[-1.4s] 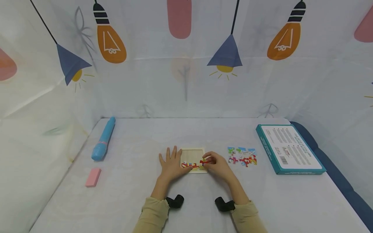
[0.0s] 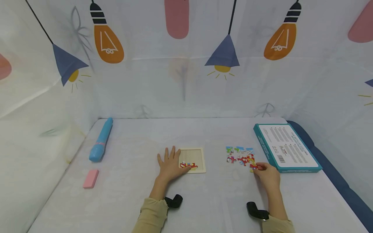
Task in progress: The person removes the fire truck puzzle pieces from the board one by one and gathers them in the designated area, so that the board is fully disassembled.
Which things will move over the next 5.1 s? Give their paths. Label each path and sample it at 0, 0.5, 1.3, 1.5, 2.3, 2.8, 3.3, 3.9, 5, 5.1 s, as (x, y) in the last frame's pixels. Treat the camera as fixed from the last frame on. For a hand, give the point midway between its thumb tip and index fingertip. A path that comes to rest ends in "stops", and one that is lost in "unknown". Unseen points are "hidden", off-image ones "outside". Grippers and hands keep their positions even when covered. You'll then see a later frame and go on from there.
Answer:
red edge puzzle piece with blue wheel: (192, 166) (192, 166) (192, 166) (192, 166) (195, 163) (225, 163) (241, 168) stops
right hand: (259, 170) (244, 157) (197, 165) (195, 168) (200, 164) (231, 165) (248, 169) (248, 168) (189, 163) (186, 165)

